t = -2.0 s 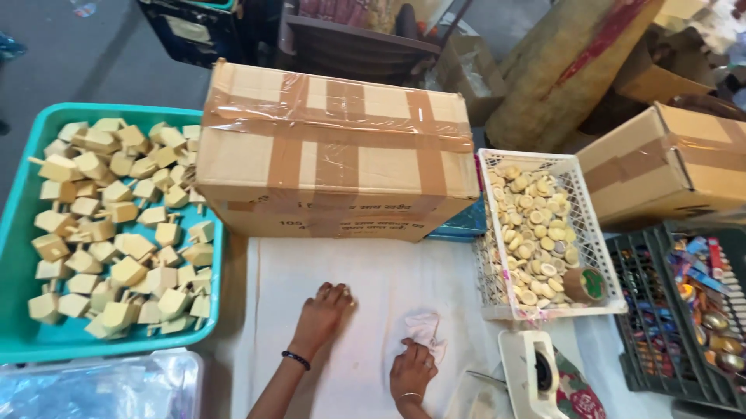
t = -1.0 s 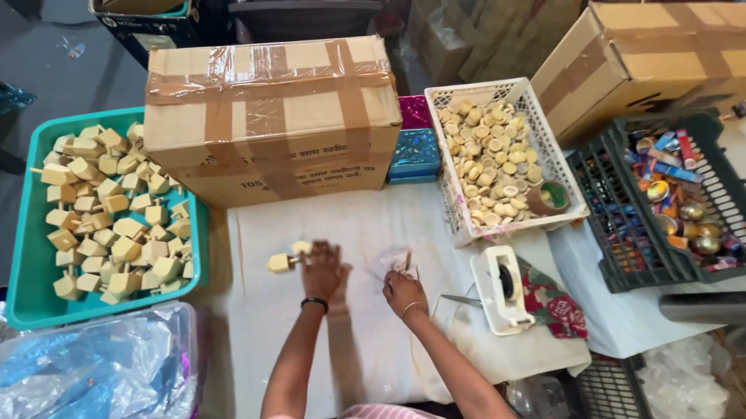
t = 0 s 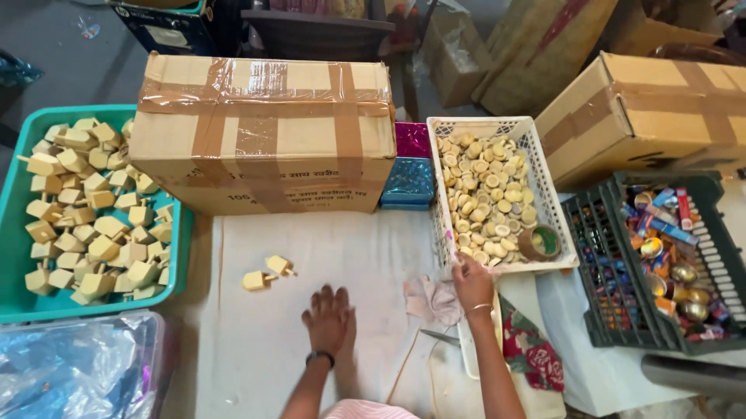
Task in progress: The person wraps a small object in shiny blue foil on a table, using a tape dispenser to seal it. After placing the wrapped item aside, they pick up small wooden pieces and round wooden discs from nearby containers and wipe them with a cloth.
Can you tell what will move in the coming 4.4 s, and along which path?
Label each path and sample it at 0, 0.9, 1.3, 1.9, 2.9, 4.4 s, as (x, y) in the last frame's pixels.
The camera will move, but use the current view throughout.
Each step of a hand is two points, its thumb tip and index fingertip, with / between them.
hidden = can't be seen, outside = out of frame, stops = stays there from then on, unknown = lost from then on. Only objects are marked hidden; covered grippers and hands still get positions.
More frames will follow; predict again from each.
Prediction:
round wooden disc: hidden hidden hidden hidden (388, 319) (375, 330)
left hand: (347, 308)/(337, 286) (354, 324)/(368, 266) (355, 326)/(369, 267) (373, 312)/(361, 288) (379, 285)/(391, 268) (352, 292)/(383, 273)
right hand: (455, 265)/(457, 256) (440, 203)/(453, 186) (449, 215)/(452, 202) (486, 238)/(477, 224) (438, 278)/(419, 268) (411, 292)/(410, 281)

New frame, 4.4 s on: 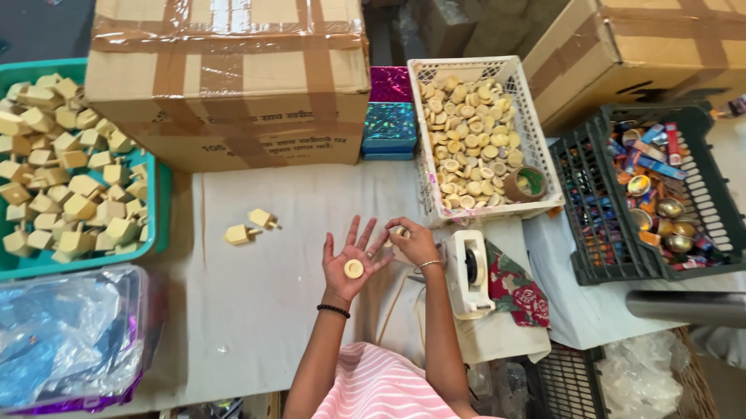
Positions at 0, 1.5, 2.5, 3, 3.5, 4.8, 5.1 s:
round wooden disc: (353, 269) (353, 258) (324, 278) (323, 274) (320, 271) (330, 266) (339, 250)
handful of wooden discs: hidden hidden hidden hidden hidden (456, 177) (476, 184)
left hand: (329, 232)/(360, 214) (341, 228)/(361, 216) (326, 254)/(331, 261) (321, 255)/(326, 256) (324, 258)/(326, 252) (324, 253)/(331, 252) (330, 235)/(339, 231)
right hand: (391, 236)/(391, 226) (379, 228)/(373, 217) (441, 213)/(432, 198) (454, 184)/(457, 173) (442, 183)/(458, 180) (446, 175)/(452, 172) (484, 165)/(476, 167)

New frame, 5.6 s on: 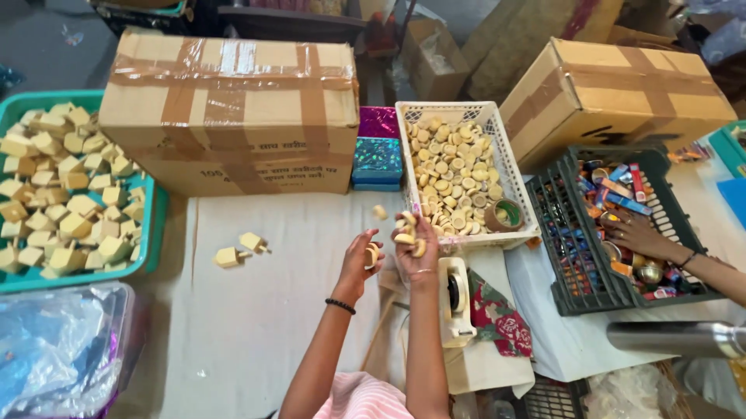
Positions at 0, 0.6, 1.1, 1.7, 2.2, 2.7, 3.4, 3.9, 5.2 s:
pale pink cloth: (392, 268) (392, 268) (392, 268) (392, 268) (392, 268) (392, 268) (401, 272) (351, 276) (330, 265)
round wooden disc: (371, 257) hidden hidden hidden hidden (303, 260) (327, 297) (321, 280) (317, 257)
round wooden disc: (380, 212) (380, 212) (380, 212) (308, 189) (341, 222) stops
handful of wooden discs: (408, 234) (394, 252) (430, 191) hidden hidden hidden hidden hidden hidden
left hand: (368, 232)/(377, 231) (304, 281)/(307, 277) (307, 228)/(302, 219) (310, 203)/(305, 196) (324, 254)/(328, 253) (306, 264)/(293, 252) (323, 299)/(324, 291) (317, 280)/(320, 274) (320, 261)/(317, 255)
right hand: (424, 217)/(416, 213) (394, 234)/(389, 231) (421, 195)/(422, 185) (426, 193)/(426, 186) (436, 238)/(431, 230) (383, 312)/(384, 298) (381, 294)/(381, 272) (358, 283)/(353, 270) (327, 257)/(329, 246)

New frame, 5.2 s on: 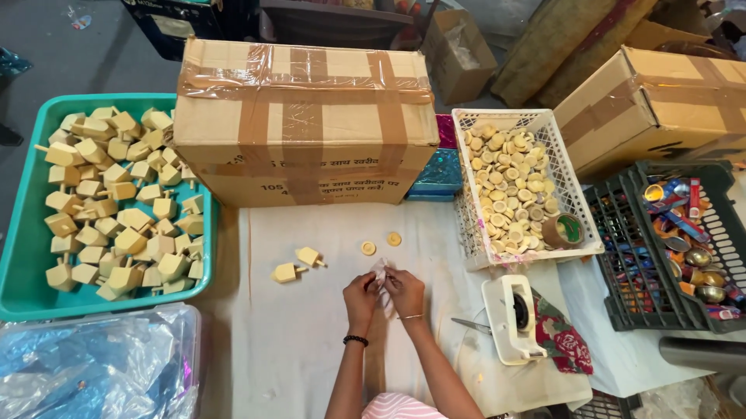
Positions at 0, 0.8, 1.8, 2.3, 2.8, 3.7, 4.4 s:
round wooden disc: (375, 277) (369, 272) (377, 292) (356, 256) (341, 230) stops
round wooden disc: (368, 247) (368, 247) (368, 247) (368, 247) (368, 247) (373, 287) hidden
left hand: (378, 281)/(373, 275) (371, 275)/(368, 269) (381, 297)/(381, 287) (370, 283)/(368, 272) (340, 229)/(335, 224) (373, 291)/(375, 278) (385, 302)/(384, 294)
right hand: (386, 277)/(387, 266) (392, 270)/(392, 260) (394, 287)/(393, 278) (388, 288)/(385, 283) (406, 278)/(405, 273) (398, 289)/(400, 276) (393, 291)/(391, 286)

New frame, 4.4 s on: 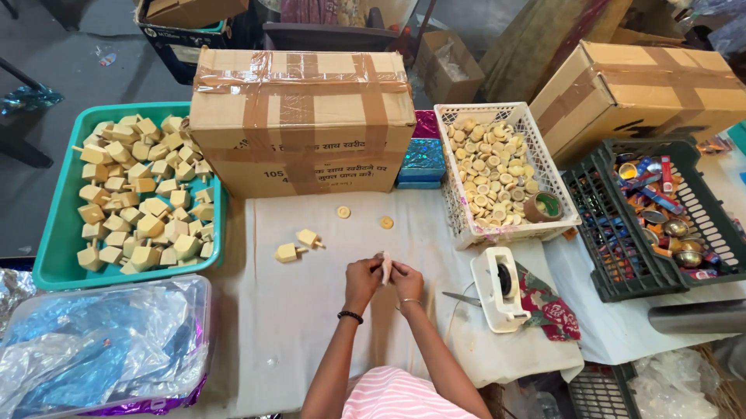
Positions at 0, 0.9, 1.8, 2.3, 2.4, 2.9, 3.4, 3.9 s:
pale pink cloth: (386, 268) (368, 275) (382, 284) (385, 272) (372, 276) (378, 275) (384, 266) (382, 265)
round wooden disc: hidden (360, 248) (343, 225) stops
round wooden disc: (386, 221) (386, 221) (384, 232) (367, 260) (368, 259) (372, 262) (385, 256) (380, 256)
left hand: (382, 267)/(382, 261) (355, 244)/(357, 235) (379, 238)/(386, 225) (368, 262)/(364, 257) (371, 263)/(366, 258) (373, 264)/(374, 263) (382, 259)/(382, 250) (379, 260)/(377, 257)
right hand: (392, 266)/(390, 261) (377, 280)/(374, 278) (378, 283)/(373, 280) (392, 270)/(390, 263) (387, 267)/(382, 261) (378, 265)/(380, 260) (389, 261)/(384, 261) (384, 259)/(383, 250)

